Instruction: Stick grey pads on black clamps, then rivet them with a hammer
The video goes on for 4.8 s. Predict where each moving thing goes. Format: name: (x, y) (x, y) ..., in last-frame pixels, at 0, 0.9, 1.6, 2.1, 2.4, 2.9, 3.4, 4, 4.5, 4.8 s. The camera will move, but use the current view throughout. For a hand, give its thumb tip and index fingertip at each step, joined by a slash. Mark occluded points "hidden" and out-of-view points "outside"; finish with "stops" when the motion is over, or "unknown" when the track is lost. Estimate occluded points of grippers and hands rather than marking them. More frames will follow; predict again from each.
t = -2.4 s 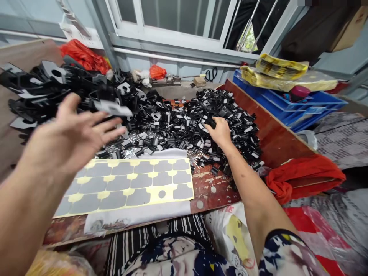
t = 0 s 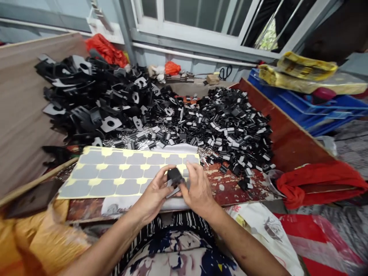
black clamp: hidden (170, 148) (156, 157) (168, 166) (168, 166) (171, 168) hidden hidden hidden hidden
black clamp: hidden hidden hidden hidden hidden hidden (247, 107) (181, 153) (188, 163) (182, 161)
grey adhesive pad: (174, 159) hidden (172, 170) (170, 172) (169, 173) (174, 177) hidden hidden hidden hidden
left hand: (177, 189)/(175, 168) (169, 156)/(162, 143) (159, 155)/(156, 147) (163, 155)/(170, 154) (162, 156)/(169, 154) (178, 173)/(171, 161) (133, 100)/(137, 100) (184, 153)/(183, 146) (194, 162)/(193, 154) (186, 159)/(183, 152)
right hand: (183, 181)/(184, 163) (184, 147)/(178, 147) (184, 168)/(185, 163) (180, 167)/(182, 162) (180, 167)/(180, 164) (179, 176)/(180, 165) (241, 112)/(243, 107) (191, 165)/(190, 159) (194, 189)/(189, 189) (189, 205)/(182, 204)

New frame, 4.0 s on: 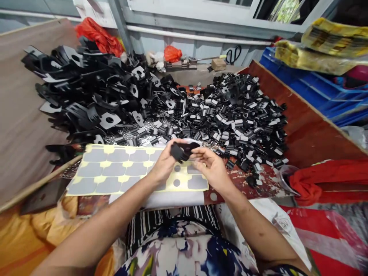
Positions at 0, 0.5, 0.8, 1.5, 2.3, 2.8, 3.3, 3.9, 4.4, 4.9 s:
black clamp: (183, 151) (192, 160) (185, 158) (193, 169) (191, 169) (190, 172) hidden hidden hidden hidden
black clamp: hidden hidden hidden hidden hidden hidden (237, 94) (189, 146) (195, 154) (198, 161)
left hand: (187, 152)/(185, 144) (198, 159)/(197, 150) (190, 156)/(186, 148) (187, 157)/(194, 155) (198, 173)/(191, 160) (198, 173)/(190, 162) unknown
right hand: (195, 165)/(194, 157) (198, 187)/(194, 187) (193, 205)/(186, 204) (205, 173)/(207, 169) (201, 176)/(201, 168) (197, 183)/(200, 169) (239, 98)/(241, 94) (208, 161)/(206, 160) (202, 181)/(198, 181) (210, 164)/(210, 158)

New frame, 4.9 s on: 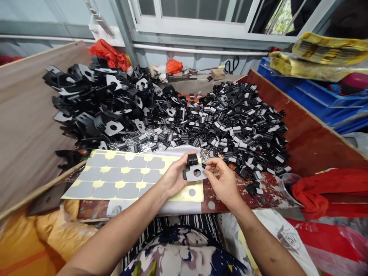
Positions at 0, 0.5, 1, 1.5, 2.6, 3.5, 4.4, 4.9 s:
black clamp: (194, 166) (191, 168) (188, 175) hidden hidden hidden hidden hidden
black clamp: hidden hidden hidden (207, 98) (187, 187) (169, 167) (170, 170) (173, 171)
grey adhesive pad: (195, 173) (191, 174) (190, 186) hidden hidden hidden hidden hidden
grey adhesive pad: (193, 163) (193, 163) (193, 163) (193, 163) (193, 163) (187, 172) (174, 176) (177, 181)
left hand: (189, 154)/(196, 154) (187, 156)/(194, 155) (195, 183)/(193, 169) (138, 97)/(137, 92) (190, 188)/(199, 174) (170, 165)/(171, 152) (165, 161)/(173, 156) (179, 176)/(173, 164)
right hand: (206, 170)/(206, 164) (202, 171)/(202, 167) (198, 177)/(201, 163) (210, 105)/(204, 101) (200, 167)/(197, 167) (197, 168)/(200, 161) (184, 171)/(184, 168) (181, 180)/(178, 171)

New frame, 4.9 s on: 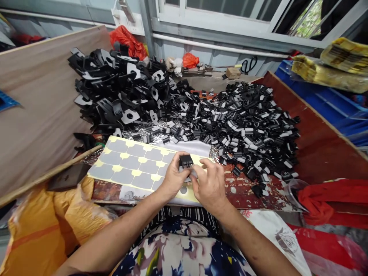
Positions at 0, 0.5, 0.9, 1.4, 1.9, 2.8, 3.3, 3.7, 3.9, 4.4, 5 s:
yellow backing sheet of grey pads: (148, 169) (148, 169) (154, 171) (169, 174) stops
black clamp: hidden hidden (246, 99) (228, 141) (190, 161) (194, 168) (196, 176) (196, 174) stops
grey adhesive pad: (169, 178) (169, 178) (169, 178) (169, 178) (169, 178) (204, 189) (196, 184) (196, 182) (195, 184) (199, 183) (197, 181)
left hand: (192, 169)/(186, 158) (143, 78)/(147, 70) (191, 192)/(204, 178) (213, 170)/(214, 162) (201, 172)/(189, 148) (199, 165)/(195, 157) (194, 164)/(199, 164) (193, 164)/(199, 163) (202, 177)/(197, 163) (203, 179)/(197, 163) (198, 175)/(193, 167)
right hand: (193, 174)/(193, 165) (249, 109)/(249, 106) (248, 108)/(248, 98) (232, 140)/(230, 133) (199, 186)/(194, 173) (214, 186)/(217, 181) (207, 179)/(211, 176) (207, 178)/(209, 176) (206, 179)/(207, 177) (212, 179)/(211, 172) (206, 177)/(206, 175)

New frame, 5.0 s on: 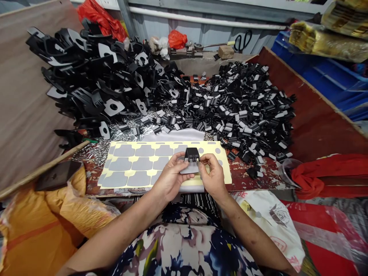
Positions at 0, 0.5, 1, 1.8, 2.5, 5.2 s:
black clamp: (191, 159) (192, 159) (176, 161) hidden hidden hidden
black clamp: hidden hidden hidden (231, 84) (182, 144) hidden
grey adhesive pad: (190, 167) (189, 169) (173, 169) hidden hidden hidden
pile of small black and grey clips: (247, 110) (247, 110) hidden hidden hidden (241, 104)
left hand: (192, 162)/(187, 154) (193, 161)/(195, 155) (181, 162)/(180, 155) (197, 151)/(196, 146) (187, 147)/(184, 135) (201, 92)/(200, 93)
right hand: (201, 163)/(201, 161) (196, 170)/(194, 170) (192, 171)/(188, 153) (227, 92)/(229, 80) (193, 172)/(189, 170) unknown

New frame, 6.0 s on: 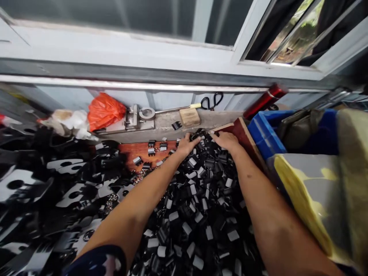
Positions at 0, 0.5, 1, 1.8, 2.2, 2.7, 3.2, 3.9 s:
pile of small black and grey clips: (204, 203) (211, 216) (213, 229) (209, 238) (210, 249) (211, 247) (200, 239) (202, 236)
left hand: (202, 137)/(197, 135) (214, 190)/(216, 171) (205, 200)/(215, 184) (217, 221)/(218, 196) (211, 263)/(223, 234) (190, 186)/(191, 177) (184, 177)/(180, 178) (182, 186)/(187, 177)
right hand: (212, 135)/(217, 137) (227, 167)/(224, 166) (225, 190)/(220, 181) (177, 174)/(181, 161) (192, 167)/(187, 159) (234, 173)/(229, 163) (209, 172)/(208, 166) (204, 178)/(203, 176)

